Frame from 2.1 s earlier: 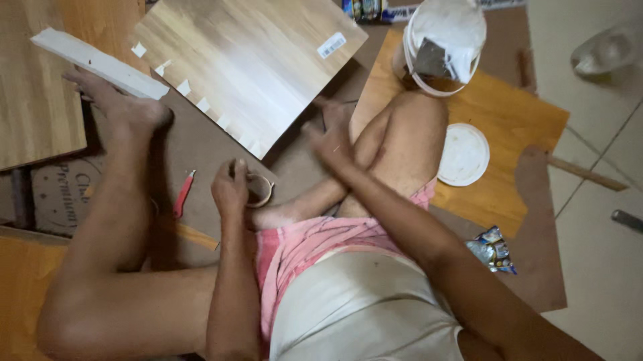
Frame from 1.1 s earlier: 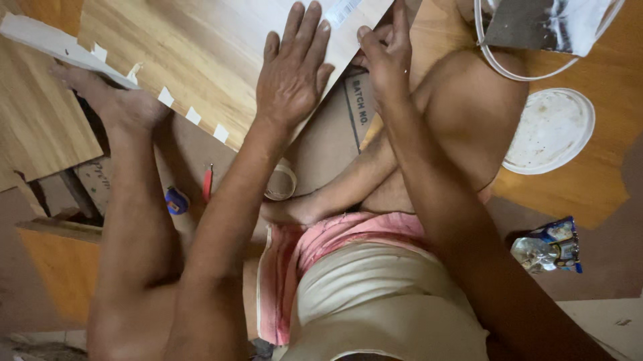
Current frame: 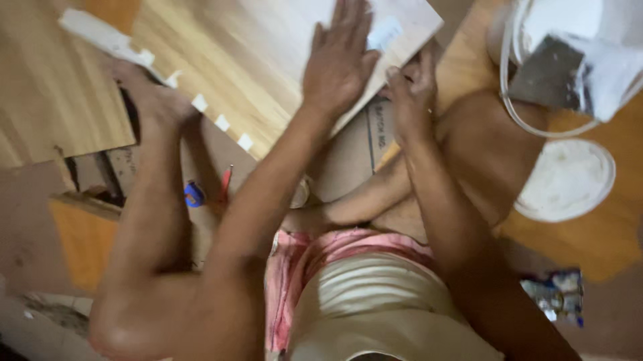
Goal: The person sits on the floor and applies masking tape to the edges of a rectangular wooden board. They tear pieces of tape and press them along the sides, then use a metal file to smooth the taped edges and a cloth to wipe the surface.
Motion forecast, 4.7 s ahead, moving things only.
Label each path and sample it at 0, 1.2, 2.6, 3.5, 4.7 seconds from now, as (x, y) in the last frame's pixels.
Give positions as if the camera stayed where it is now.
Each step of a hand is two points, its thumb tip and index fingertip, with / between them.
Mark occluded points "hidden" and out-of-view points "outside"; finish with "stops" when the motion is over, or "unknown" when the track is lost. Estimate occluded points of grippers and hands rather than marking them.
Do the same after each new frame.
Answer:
light wood-grain board with taped edge: (281, 50) (275, 49) (244, 62) (248, 62) (257, 44)
left hand: (379, 53)/(368, 6) (313, 85)/(290, 41) outside (264, 67)/(215, 49) (379, 61)/(386, 30)
right hand: (391, 72)/(425, 37) (388, 80)/(420, 46) (376, 84)/(406, 49) (378, 79)/(406, 42) (381, 69)/(413, 29)

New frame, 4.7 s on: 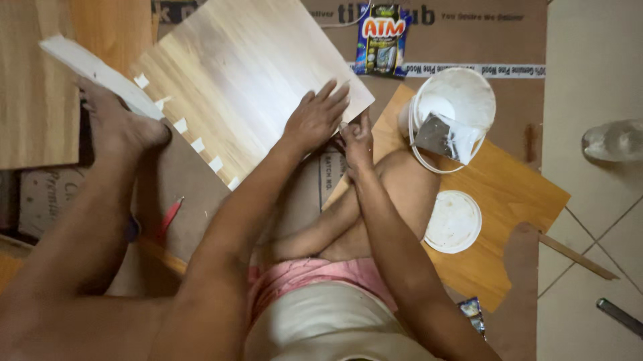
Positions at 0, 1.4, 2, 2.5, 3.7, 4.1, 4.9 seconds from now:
light wood-grain board with taped edge: (251, 85) (266, 82) (272, 69) (265, 64) (265, 85) (268, 83) (268, 74)
left hand: (340, 117)/(346, 97) (307, 147)/(305, 125) (348, 120)/(346, 99) (339, 132)/(338, 106) (360, 119)/(359, 98) (296, 167)/(294, 145) (352, 110)/(352, 86)
right hand: (340, 125)/(363, 103) (354, 134)/(381, 113) (362, 124)/(390, 104) (352, 133)/(376, 114) (353, 132)/(381, 111) (356, 133)/(383, 113) (343, 130)/(367, 113)

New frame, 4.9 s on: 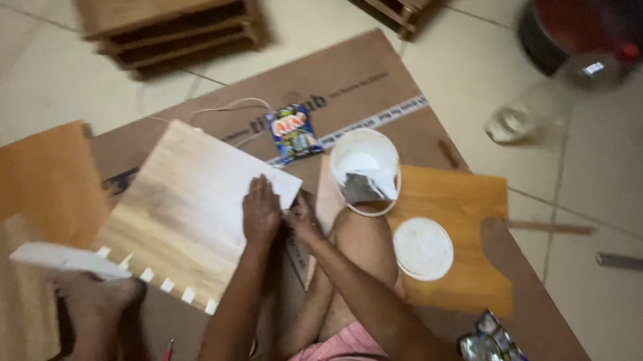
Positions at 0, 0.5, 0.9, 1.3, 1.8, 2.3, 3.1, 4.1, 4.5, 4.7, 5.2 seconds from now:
light wood-grain board with taped edge: (196, 213) (176, 253) (176, 223) (175, 224) (173, 219) (174, 211) (172, 210) (175, 213) (169, 218) stops
white plastic glue bucket with scraper: (365, 168) (365, 168) (365, 168) (365, 168) (365, 168) (365, 168) (365, 168) (369, 165) (429, 191) (429, 192) (439, 186)
left hand: (269, 198)/(260, 184) (230, 282)/(220, 270) (248, 233)/(240, 219) (259, 211)/(256, 199) (266, 209)/(265, 193) (235, 249)/(239, 237) (241, 226)/(239, 216) (242, 238)/(241, 228) stops
right hand: (278, 216)/(288, 193) (263, 229)/(275, 203) (266, 222)/(278, 198) (268, 222)/(278, 198) (273, 215)/(279, 194) (266, 203)/(279, 184) (351, 199)/(354, 185) (401, 161)/(405, 157) (472, 198)/(468, 196) (467, 178)/(483, 170) (378, 139)/(389, 125)

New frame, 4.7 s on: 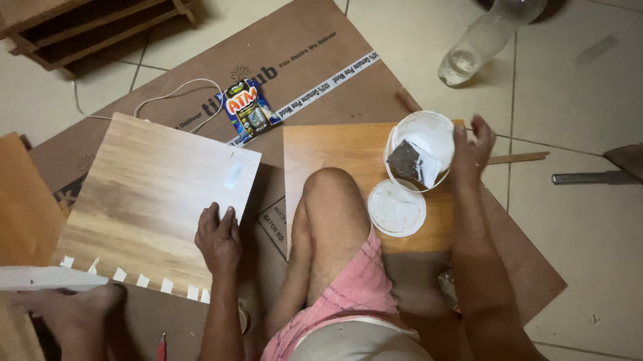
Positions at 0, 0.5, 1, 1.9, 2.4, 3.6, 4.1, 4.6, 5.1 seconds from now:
light wood-grain board with taped edge: (156, 206) (160, 208) (162, 202) (162, 201) (160, 190) (158, 204) (151, 195) (159, 198) (154, 205)
pink checked cloth: hidden hidden hidden hidden hidden hidden (270, 73) (266, 142) (266, 142)
long flat metal file: hidden hidden hidden hidden hidden hidden (311, 105) (327, 105) (203, 188)
left hand: (235, 220)/(231, 210) (233, 220)/(229, 209) (235, 221)/(231, 210) (243, 180)/(233, 177) (241, 157)/(227, 155) (245, 162)/(237, 162) (239, 153)/(231, 154) (217, 172)/(219, 168) (212, 218)/(216, 210)
right hand: (459, 127)/(474, 118) (365, 97)/(374, 81) (356, 78)/(355, 72) (256, 143)/(252, 135) (254, 150)/(251, 139) (250, 31)/(261, 14) (268, 80)/(275, 71) (303, 138)/(306, 130) (229, 225)/(219, 200)

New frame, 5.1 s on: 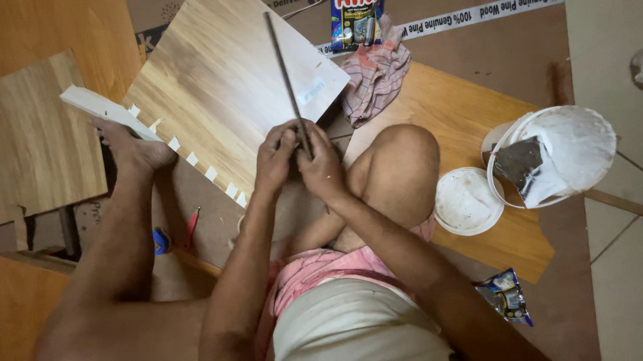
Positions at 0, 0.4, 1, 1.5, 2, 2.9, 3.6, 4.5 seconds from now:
light wood-grain board with taped edge: (236, 92) (236, 92) (236, 92) (231, 81) (236, 78) (235, 83) (247, 125) (241, 126)
pink checked cloth: (376, 76) (386, 71) (308, 130) (302, 68) (300, 53) (309, 76) (206, 239) (231, 163)
long flat metal file: (289, 88) (455, 46) (444, 53) (436, 70) stops
left hand: (292, 131)/(297, 123) (367, 116)/(370, 102) (241, 142)/(250, 132) (330, 86)/(333, 78) (337, 56)/(340, 48) (346, 79)/(346, 70) (187, 215)/(175, 213) (264, 196)/(257, 187)
right hand: (304, 147)/(306, 118) (437, 50)/(439, 47) (392, 70)/(409, 53) (334, 107)/(349, 72) (330, 103)/(350, 67) (329, 108)/(347, 74) (358, 98)/(382, 75) (424, 91)/(430, 89)

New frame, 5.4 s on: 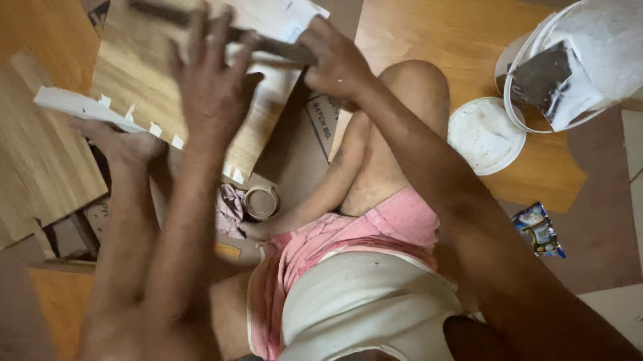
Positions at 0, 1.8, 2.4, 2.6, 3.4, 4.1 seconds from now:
light wood-grain board with taped edge: (206, 70) (194, 52) stops
long flat metal file: (229, 34) (287, 48) (284, 53) (291, 71) (299, 85) (295, 97)
left hand: (256, 76)/(248, 45) (267, 75)/(257, 54) (255, 100)/(255, 75) (246, 124)/(251, 92) (246, 140)/(260, 109) (239, 165)/(249, 131)

